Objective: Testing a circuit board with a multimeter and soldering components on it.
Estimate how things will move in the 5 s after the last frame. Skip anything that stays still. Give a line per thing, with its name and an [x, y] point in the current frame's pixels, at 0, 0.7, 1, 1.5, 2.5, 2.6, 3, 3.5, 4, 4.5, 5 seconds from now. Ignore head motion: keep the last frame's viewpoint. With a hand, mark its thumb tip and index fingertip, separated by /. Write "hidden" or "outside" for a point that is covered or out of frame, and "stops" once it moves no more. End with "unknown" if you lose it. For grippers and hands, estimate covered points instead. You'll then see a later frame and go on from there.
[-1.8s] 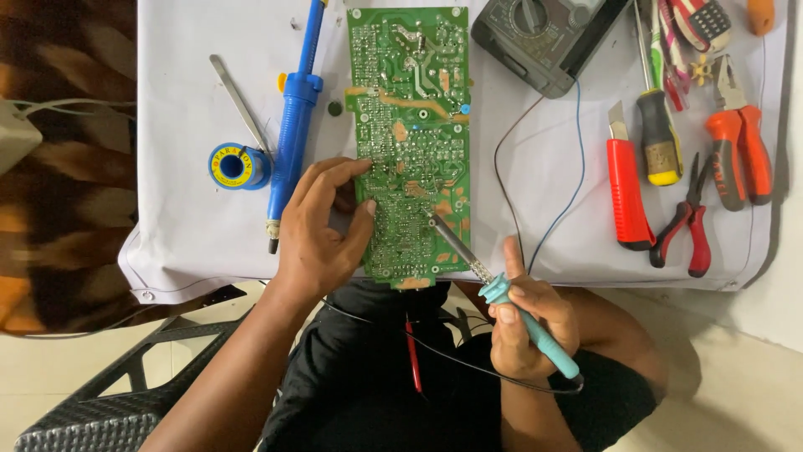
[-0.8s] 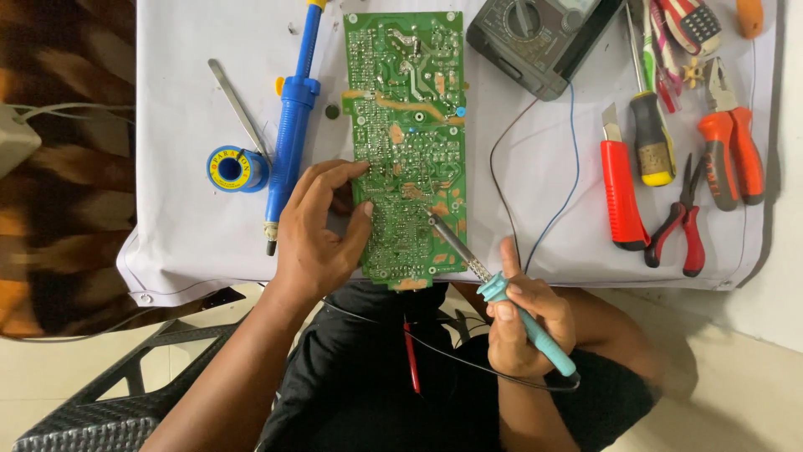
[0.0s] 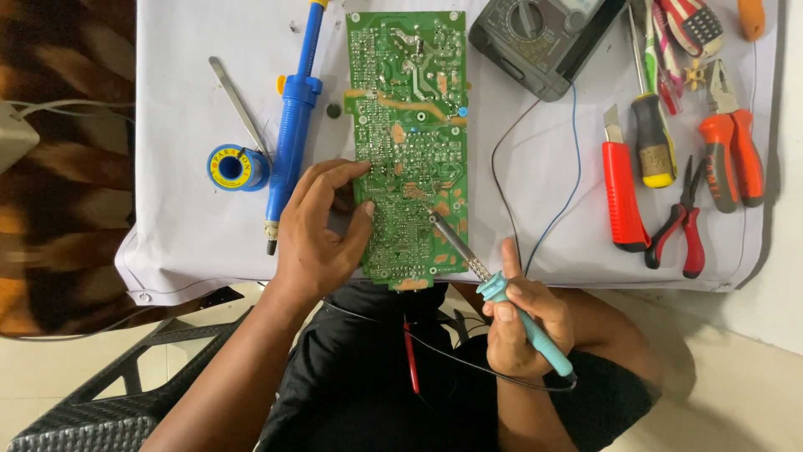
soldering iron with light blue handle: [494, 289] [495, 289] [496, 290] [497, 290] [498, 290] [501, 290] [523, 294] [502, 139] [479, 202] [244, 376] [519, 317]
long green circuit board: [409, 149] [410, 150] [409, 151] [409, 150] [408, 150] [408, 151] [407, 151] [394, 182] [392, 191] [395, 192] [396, 176]
left hand: [368, 204]/[364, 167] [367, 204]/[365, 169] [367, 205]/[365, 168] [366, 204]/[365, 169] [367, 204]/[365, 169] [367, 204]/[365, 169] [365, 205]/[363, 168] [357, 228]/[352, 187] [356, 231]/[357, 196] stops
right hand: [509, 305]/[508, 296] [507, 305]/[509, 297] [510, 306]/[509, 298] [512, 306]/[510, 299] [511, 306]/[510, 300] [515, 307]/[513, 301] [537, 311]/[542, 308] [498, 174]/[524, 157] [496, 240]/[512, 225] [267, 390]/[271, 372] [532, 335]/[542, 326]

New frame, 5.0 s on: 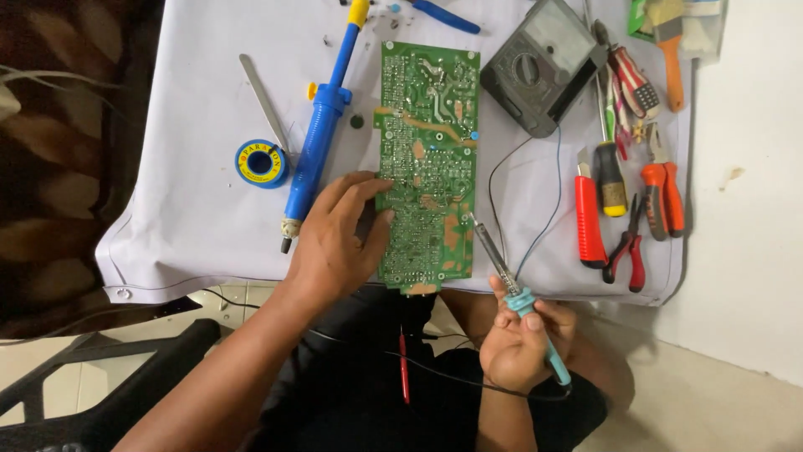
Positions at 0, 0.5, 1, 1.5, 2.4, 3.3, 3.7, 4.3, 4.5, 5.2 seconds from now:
soldering iron with light blue handle: [518, 301] [503, 298] [499, 295] [504, 299] [500, 296] [529, 317] [506, 409] [414, 400] [507, 363] [493, 301]
long green circuit board: [428, 166] [433, 161] [432, 160] [432, 161] [432, 161] [434, 160] [426, 164] [453, 191] [455, 186] [447, 188]
left hand: [388, 213]/[387, 184] [393, 210]/[392, 182] [392, 210]/[391, 182] [392, 209]/[392, 182] [391, 209]/[392, 182] [383, 203]/[387, 171] [369, 192]/[373, 151] [412, 156]/[445, 139] [405, 148]/[424, 116] [393, 267]/[385, 181]
right hand: [531, 316]/[538, 308] [517, 311]/[520, 307] [511, 310]/[512, 306] [517, 312]/[520, 309] [514, 308]/[514, 307] [545, 336]/[547, 329] [532, 444]/[529, 417] [437, 421]/[435, 406] [522, 390]/[528, 372] [508, 312]/[512, 308]

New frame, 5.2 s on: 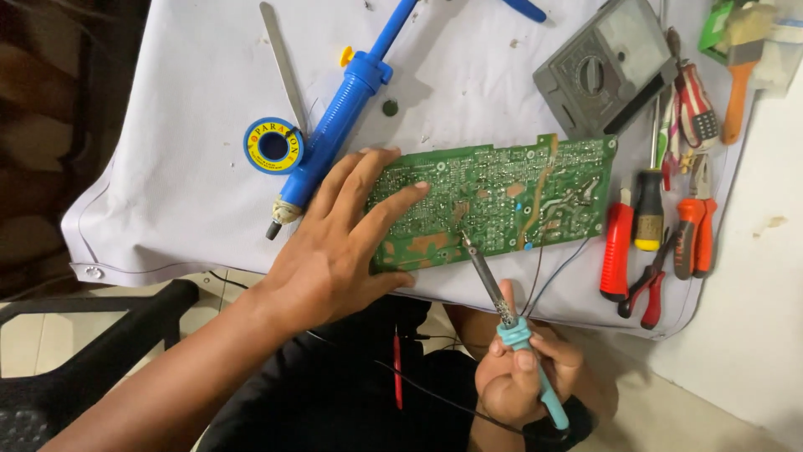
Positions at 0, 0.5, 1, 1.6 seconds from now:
right hand: [530, 350]/[533, 343] [517, 343]/[519, 338] stops

